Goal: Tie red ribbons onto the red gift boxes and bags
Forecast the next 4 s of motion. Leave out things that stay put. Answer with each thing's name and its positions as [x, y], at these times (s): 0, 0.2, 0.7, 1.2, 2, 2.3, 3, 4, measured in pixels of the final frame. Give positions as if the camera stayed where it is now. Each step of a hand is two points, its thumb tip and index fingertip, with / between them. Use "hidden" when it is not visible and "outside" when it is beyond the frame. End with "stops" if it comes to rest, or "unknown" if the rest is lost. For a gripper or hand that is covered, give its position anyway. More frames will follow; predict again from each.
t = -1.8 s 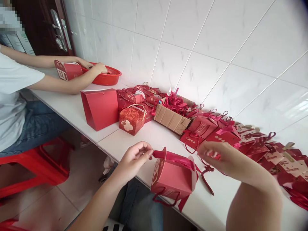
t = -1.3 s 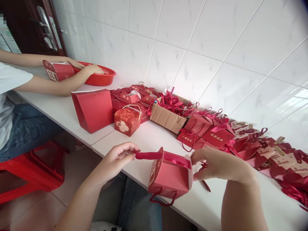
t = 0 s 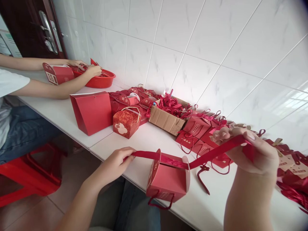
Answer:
red gift box with red cord handles: [168, 178] [170, 178] [176, 180] [178, 181] [177, 180] [177, 180] [178, 177] [175, 176]
red satin ribbon: [173, 161] [175, 162] [181, 164] [182, 163] [180, 161] [180, 160] [179, 158] [187, 138]
left hand: [137, 155]/[142, 155] [127, 149]/[129, 147] [169, 121]/[173, 123] [184, 115]/[171, 115] [177, 110]/[179, 102] [178, 113]/[182, 102] [172, 115]/[175, 103] [192, 131]/[187, 133]
right hand: [244, 134]/[243, 146] [249, 130]/[246, 140] [219, 127]/[219, 119] [213, 134]/[219, 115] [204, 137]/[218, 117] [210, 131]/[224, 116] [228, 135]/[245, 121] [189, 139]/[193, 129]

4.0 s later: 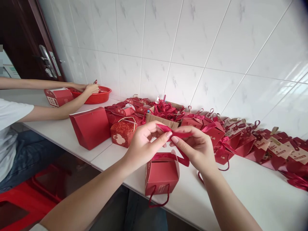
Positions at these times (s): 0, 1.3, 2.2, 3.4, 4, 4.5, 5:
red satin ribbon: [171, 140] [168, 140] [163, 159] [162, 163] [163, 165] [162, 166] [162, 163]
left hand: [174, 133]/[171, 135] [154, 143]/[159, 129] [135, 166]/[120, 169] [156, 169]/[158, 161] [156, 169]/[153, 171] [150, 164]/[148, 170] [151, 162]/[147, 164]
right hand: [173, 141]/[175, 131] [187, 134]/[181, 137] [197, 163]/[196, 161] [170, 175]/[176, 164] [173, 183]/[178, 178] [175, 173]/[183, 171] [175, 169]/[180, 169]

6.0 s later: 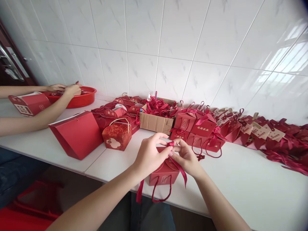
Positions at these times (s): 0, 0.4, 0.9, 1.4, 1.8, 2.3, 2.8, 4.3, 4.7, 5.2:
red satin ribbon: [170, 149] [168, 153] [167, 155] [166, 155] [162, 156] [166, 152] [166, 152] [164, 154] [164, 153] [167, 157]
left hand: [170, 147]/[169, 139] [163, 145]/[162, 138] [156, 155]/[151, 162] [154, 155]/[147, 162] [154, 156]/[144, 164] [173, 139]/[175, 140] [165, 154]/[163, 152] [163, 153]/[163, 155] [164, 154]/[165, 155] [163, 151]/[165, 154]
right hand: [170, 153]/[171, 147] [168, 154]/[168, 156] [170, 154]/[166, 157] [172, 154]/[166, 158] [164, 153]/[165, 160] [164, 158]/[172, 165] [166, 152]/[166, 163] [167, 157]/[163, 150] [169, 156]/[164, 153] [166, 156]/[166, 163]

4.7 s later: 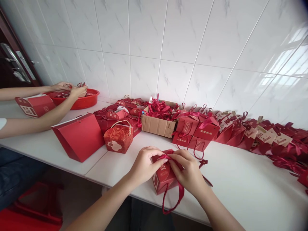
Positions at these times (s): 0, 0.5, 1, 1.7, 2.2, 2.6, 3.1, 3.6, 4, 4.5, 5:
red gift box with red cord handles: [165, 174] [166, 175] [164, 176] [165, 183] stops
red satin ribbon: [166, 157] [170, 161] [167, 159] [167, 171] [167, 167] [164, 175] [161, 175] [162, 176] [165, 169] stops
left hand: [166, 158]/[167, 160] [165, 155]/[168, 158] [162, 162]/[164, 162] [162, 166]/[166, 168] [159, 166]/[164, 170] [160, 165]/[162, 168] [163, 163]/[161, 170] [165, 164]/[159, 165] [167, 162]/[161, 166] [170, 162]/[161, 165] [170, 167]/[163, 168]
right hand: [171, 160]/[166, 157] [169, 160]/[168, 168] [168, 161]/[163, 163] [182, 157]/[177, 156] [174, 163]/[166, 162] [174, 169]/[163, 177] [177, 168]/[162, 176] [179, 168]/[165, 177] [176, 166]/[170, 168] [172, 162]/[174, 158] [174, 157]/[177, 153]

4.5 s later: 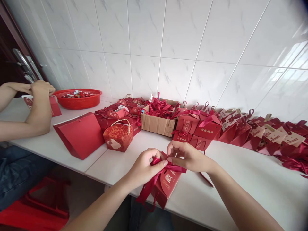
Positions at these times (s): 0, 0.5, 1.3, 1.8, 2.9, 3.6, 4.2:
red gift box with red cord handles: [163, 181] [163, 181] [163, 181] [162, 183] [159, 179] [155, 180] [156, 179]
red satin ribbon: [163, 167] [163, 167] [164, 166] [163, 167] [162, 166] [156, 169] [155, 168]
left hand: [167, 161]/[157, 164] [166, 166]/[160, 167] [167, 162]/[153, 164] [166, 166]/[156, 165] [164, 162]/[156, 166] [160, 154]/[153, 164] [156, 145]/[148, 159]
right hand: [169, 161]/[171, 157] [170, 156]/[174, 152] [167, 158]/[178, 161] [171, 150]/[179, 157] [169, 152]/[180, 156] [161, 166]/[162, 167] [161, 167]/[162, 169]

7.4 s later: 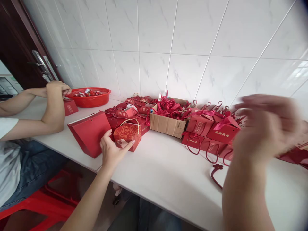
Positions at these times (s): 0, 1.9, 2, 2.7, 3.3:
orange-red patterned gift box with gold handles: [128, 136] [152, 160] [152, 159] [152, 174] [152, 177]
red satin ribbon: hidden [295, 169] [230, 156] [173, 176] [172, 176]
left hand: [132, 142]/[112, 130] [146, 168]/[137, 150] [145, 168]/[137, 148] [143, 167]/[150, 150] [151, 163]/[157, 160]
right hand: [246, 112]/[238, 100] [264, 105]/[271, 90] [233, 108]/[238, 101] [166, 159]/[157, 147] [161, 161]/[152, 153]

